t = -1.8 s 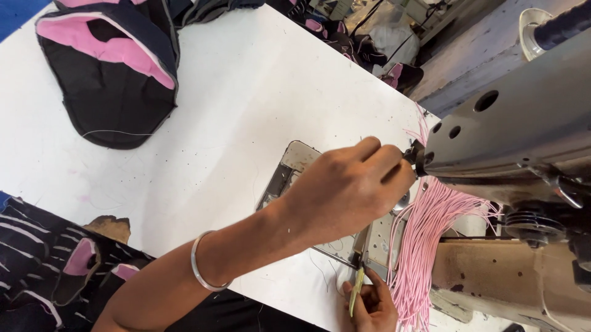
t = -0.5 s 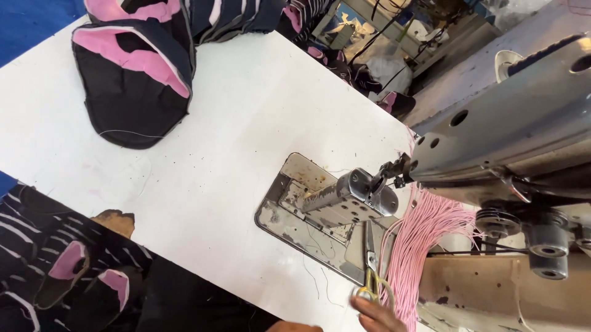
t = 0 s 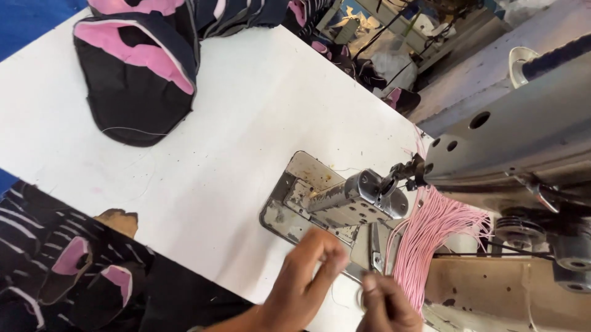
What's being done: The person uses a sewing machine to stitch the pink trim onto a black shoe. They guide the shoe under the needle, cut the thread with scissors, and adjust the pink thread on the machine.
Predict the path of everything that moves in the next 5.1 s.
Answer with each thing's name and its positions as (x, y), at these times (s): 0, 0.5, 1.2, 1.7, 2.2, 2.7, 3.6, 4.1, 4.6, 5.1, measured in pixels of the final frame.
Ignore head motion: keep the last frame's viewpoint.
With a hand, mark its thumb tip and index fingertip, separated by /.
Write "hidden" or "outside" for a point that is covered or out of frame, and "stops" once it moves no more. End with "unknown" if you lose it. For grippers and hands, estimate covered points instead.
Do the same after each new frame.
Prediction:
roller presser foot: (387, 184) (397, 171) (385, 167) stops
left hand: (344, 257)/(339, 260) (396, 165)/(383, 165) (369, 192)/(368, 179) (371, 190)/(370, 181) (372, 190)/(370, 181) (377, 192)/(382, 173) (296, 113)/(292, 103) (405, 159)/(389, 172) (396, 156)/(380, 169) (370, 163)/(357, 169)
right hand: (370, 279)/(367, 277) (404, 200)/(407, 198) (403, 197)/(406, 195) (402, 196)/(406, 190) (405, 194)/(409, 190) (399, 192)/(402, 192) (392, 255)/(389, 252) (383, 229)/(392, 224) (407, 208)/(403, 205) (417, 242)/(407, 244)

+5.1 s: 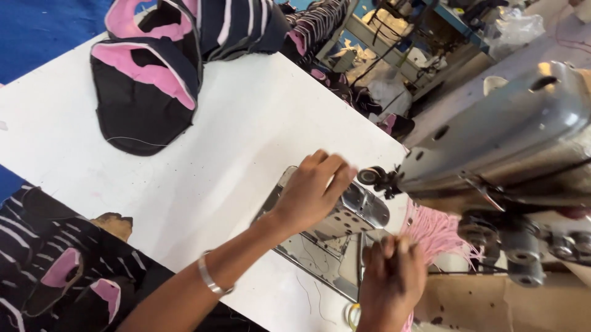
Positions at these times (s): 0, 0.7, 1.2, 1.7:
metal bobbin cover cap: (350, 195) (302, 155) (350, 191) (330, 192)
left hand: (357, 168)/(347, 176) (296, 149)/(307, 149) (356, 185)/(357, 183) (345, 189)/(346, 188)
right hand: (407, 247)/(398, 250) (311, 288)/(313, 290) stops

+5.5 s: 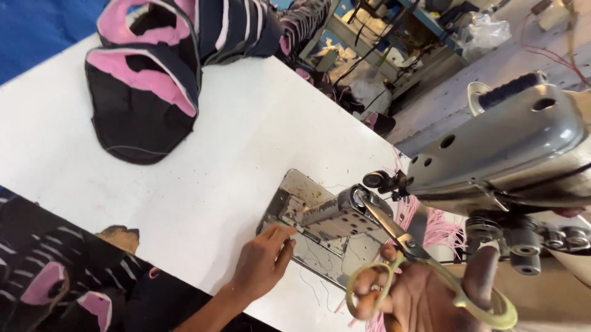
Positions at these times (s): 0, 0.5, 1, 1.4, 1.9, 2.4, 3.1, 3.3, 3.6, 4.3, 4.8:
yellow-handled scissors: hidden hidden hidden (360, 257) (346, 303) stops
bundle of pink cords: (434, 231) (434, 231) (434, 231) (434, 231) (434, 231) (530, 299) (489, 253) (496, 255) (538, 283) (506, 281) (498, 281)
left hand: (291, 244)/(294, 234) (295, 247)/(297, 239) (299, 248)/(300, 240) (294, 234)/(292, 227) (245, 218)/(241, 213) (244, 216)/(238, 211) (294, 234)/(292, 229) (295, 241)/(292, 235) (327, 267)/(329, 258) (387, 273)/(405, 260) (396, 263)/(397, 255)

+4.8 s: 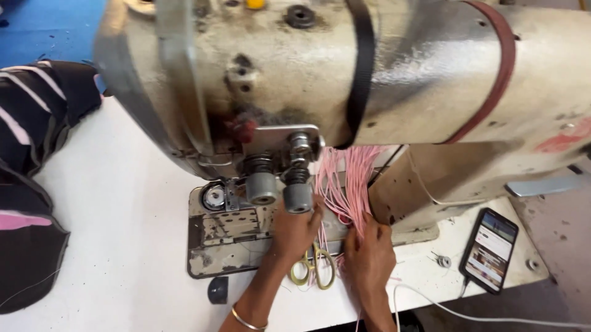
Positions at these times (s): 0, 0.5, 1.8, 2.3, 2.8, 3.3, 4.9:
bundle of pink cords: (352, 189) (360, 191) (347, 225) (345, 225) (253, 231) stops
red thread snips: (344, 219) (344, 219) (344, 219) (329, 268) (257, 236) (235, 282) (96, 257)
small metal bobbin: (214, 196) (214, 196) (214, 196) (214, 196) (214, 196) (214, 196) (191, 214)
left hand: (321, 209)/(321, 199) (331, 231)/(336, 227) (329, 254)/(335, 236) (323, 247)/(336, 238) (306, 220)/(311, 211) (220, 271)/(223, 262) (180, 233)/(168, 213)
right hand: (349, 232)/(368, 213) (370, 234)/(379, 218) (365, 238)/(375, 228) (369, 241)/(380, 230) (340, 250)/(365, 234) (304, 252)/(307, 243) (196, 211)/(214, 204)

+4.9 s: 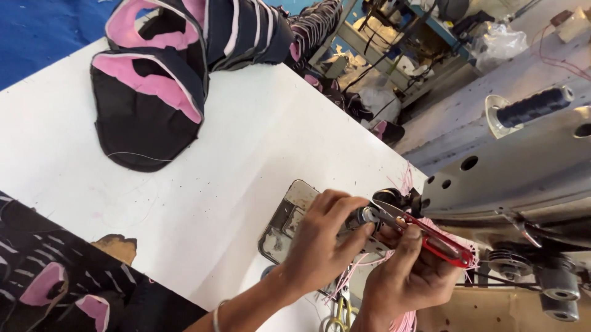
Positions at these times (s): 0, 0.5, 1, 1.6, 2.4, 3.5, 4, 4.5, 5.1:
red thread snips: (429, 237) (408, 296) (397, 327) (372, 311) (369, 306) (356, 307) (351, 307) (346, 308) (320, 257)
small metal bobbin: (367, 215) (380, 193) (350, 217) (315, 245) (387, 219) (375, 223) stops
left hand: (366, 228)/(362, 205) (386, 201)/(382, 193) (267, 223)/(280, 203) (305, 243)/(322, 243) (382, 223)/(384, 211) (380, 203)/(375, 208) (292, 219)/(285, 223) (239, 244)/(245, 234) (235, 254)/(244, 241)

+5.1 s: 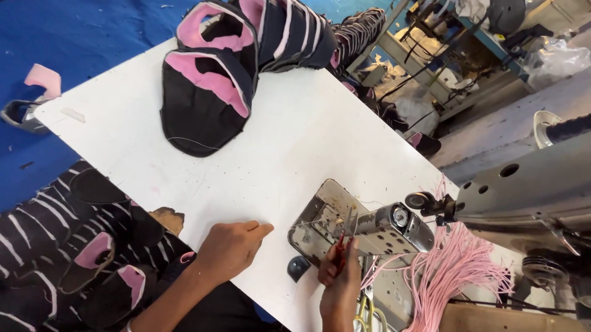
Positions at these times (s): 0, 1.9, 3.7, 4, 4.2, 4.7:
red thread snips: (342, 249) (411, 287) (411, 287) (411, 287) (411, 287) hidden
left hand: (261, 237)/(270, 227) (400, 304)/(391, 301) unknown

